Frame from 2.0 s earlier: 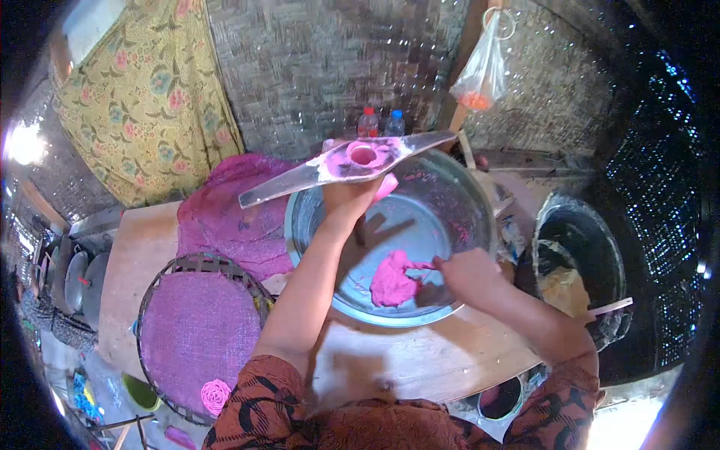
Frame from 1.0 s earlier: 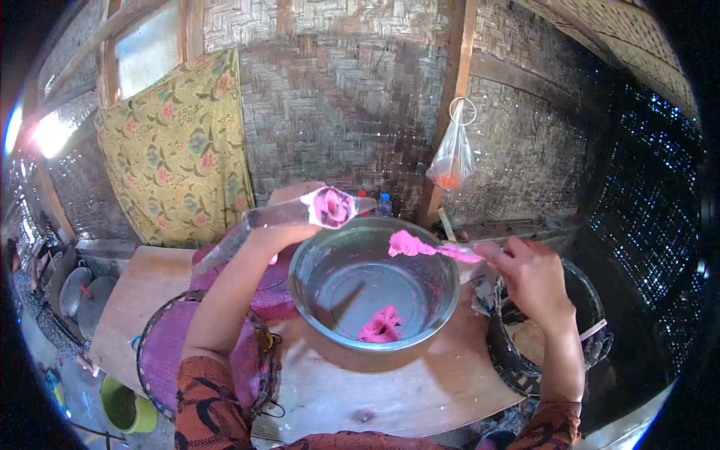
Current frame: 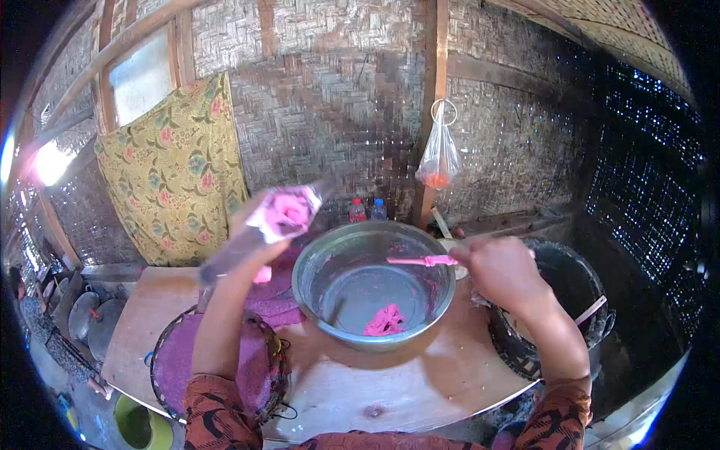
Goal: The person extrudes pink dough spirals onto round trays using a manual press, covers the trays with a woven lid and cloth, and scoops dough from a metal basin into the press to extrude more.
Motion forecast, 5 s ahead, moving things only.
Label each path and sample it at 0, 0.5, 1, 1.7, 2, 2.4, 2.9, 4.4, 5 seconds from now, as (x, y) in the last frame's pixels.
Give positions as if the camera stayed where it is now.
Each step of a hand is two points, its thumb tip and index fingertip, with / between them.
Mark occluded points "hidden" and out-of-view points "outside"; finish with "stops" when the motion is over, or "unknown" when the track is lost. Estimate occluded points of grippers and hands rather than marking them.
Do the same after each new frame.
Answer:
wooden press handle with brass barrel: (281, 216) (165, 258) (194, 273) (256, 279) (223, 258) (183, 211) (301, 244) (379, 190) (337, 227)
wooden press plunger with pink peg: (259, 274) (203, 300) (217, 304) (225, 303) (229, 302) (279, 238) (339, 253) (353, 241) (243, 268)
dough-coated spatula: (432, 261) (407, 303) (390, 317) (391, 280) (387, 309) (366, 323) (355, 326) (448, 210) (419, 247)
left hand: (299, 224)/(289, 206) (188, 264)/(175, 243) (218, 296)/(184, 248) (251, 276)/(244, 258) (238, 265)/(224, 238) (211, 199)/(211, 195) (318, 240)/(320, 231) (396, 191)/(384, 176) (354, 233)/(349, 213)
right hand: (470, 268)/(459, 260) (426, 296)/(423, 293) (401, 310)/(398, 316) (425, 275)/(408, 270) (406, 301)/(398, 296) (387, 316)/(379, 315) (376, 320)/(369, 319) (486, 251)/(475, 218) (470, 268)/(453, 244)

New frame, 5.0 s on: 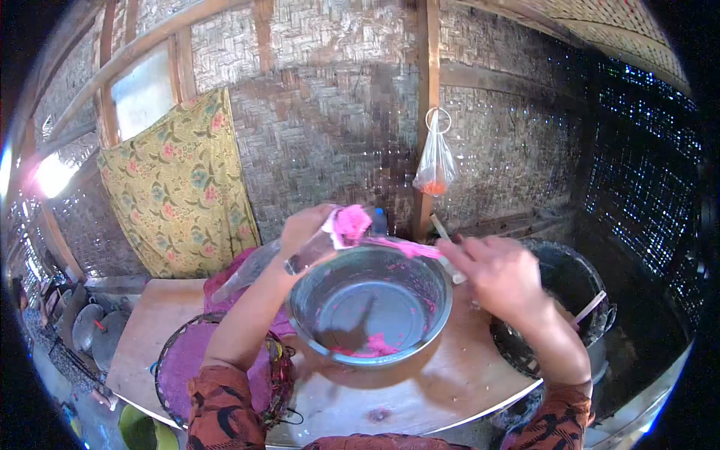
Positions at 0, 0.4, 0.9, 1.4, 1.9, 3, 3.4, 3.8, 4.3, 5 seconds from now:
wooden press handle with brass barrel: (336, 233) (338, 246) (318, 211) (294, 204) (162, 230) (183, 408) (134, 405) (167, 388) (145, 380) (153, 380)
wooden press plunger with pink peg: (248, 273) (250, 277) (253, 278) (227, 267) (276, 345) (153, 375) (127, 373) (163, 353) (142, 350) (150, 352)
dough-coated spatula: (414, 249) (391, 260) (380, 242) (382, 276) (402, 336) stops
left hand: (352, 238)/(347, 220) (345, 242)/(343, 224) (337, 215)/(329, 198) (298, 210)/(288, 191) (180, 246)/(185, 248) (201, 427)/(207, 420) (73, 318)/(95, 297) (134, 319)/(142, 313) (113, 318)/(116, 313) (122, 326)/(125, 320)
right hand: (463, 265)/(445, 243) (445, 276)/(426, 255) (414, 277)/(406, 251) (415, 295)/(402, 285) (315, 319)/(278, 339) (161, 413)/(162, 365) (207, 420)/(180, 440) (167, 372)/(186, 401) (148, 368)/(168, 386) (153, 371)/(175, 387)

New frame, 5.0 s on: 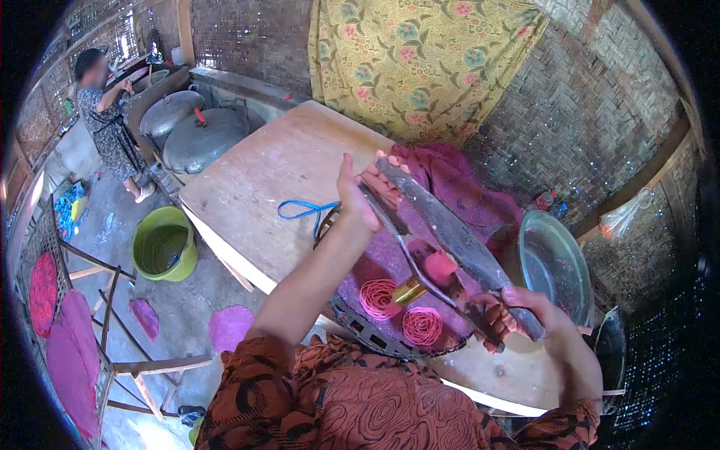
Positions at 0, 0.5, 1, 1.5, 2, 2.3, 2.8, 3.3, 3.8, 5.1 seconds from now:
wooden press handle with brass barrel: (424, 281) (387, 257) (371, 227) (372, 232) (353, 227) (373, 205) (390, 189) (397, 190) (374, 186) (427, 189)
wooden press plunger with pink peg: (456, 243) (416, 220) (393, 197) (392, 199) (369, 203) (387, 180) (404, 166) (410, 170) (390, 168) (429, 169)
left hand: (342, 154)/(378, 155) (310, 134)/(344, 138) (288, 120)/(312, 123) (283, 125)/(306, 129) (268, 134)/(293, 139) (280, 119)/(309, 124) (302, 114)/(323, 118) (307, 117)/(328, 122) (300, 107)/(323, 113) (350, 119)/(366, 128)
right hand: (504, 293)/(469, 306) (463, 256)/(429, 282) (442, 220)/(419, 247) (442, 222)/(427, 252) (412, 225)/(399, 255) (433, 190)/(414, 222) (444, 173)/(438, 209) (445, 176)/(449, 216) (433, 177)/(418, 211) (464, 177)/(474, 210)

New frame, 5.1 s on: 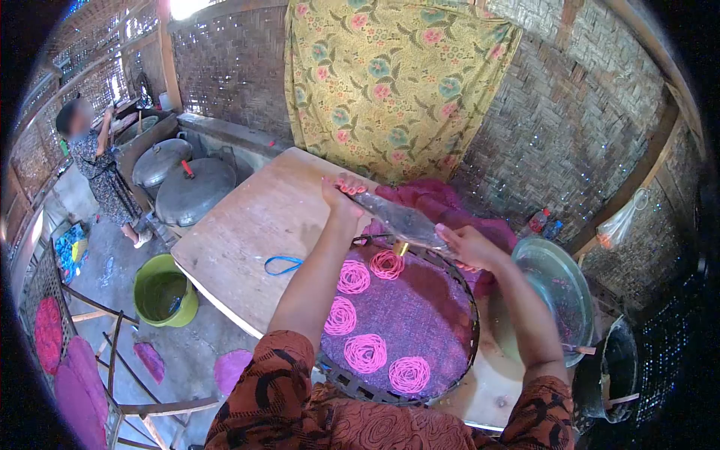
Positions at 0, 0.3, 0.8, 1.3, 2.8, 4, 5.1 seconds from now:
wooden press handle with brass barrel: (403, 243) (371, 251) hidden hidden (524, 352) (571, 266) (567, 264)
wooden press plunger with pink peg: (404, 223) (382, 230) (305, 322) (183, 332) (601, 361) (577, 287) (575, 286)
dough-coated spatula: (577, 349) (577, 349) (577, 349) (577, 349) (577, 349) (582, 311) (546, 322)
left hand: (323, 175)/(338, 184) (294, 169)/(312, 180) (316, 324)/(311, 303) (205, 334)/(203, 333) (531, 346)/(530, 341) (577, 280)/(576, 266) (573, 279)/(575, 269)
right hand: (439, 228)/(452, 260) (420, 233)/(426, 266) (424, 260)/(420, 262) (409, 259)/(403, 253) (618, 291)/(625, 277) (584, 322)/(576, 320) (548, 329)/(544, 328)

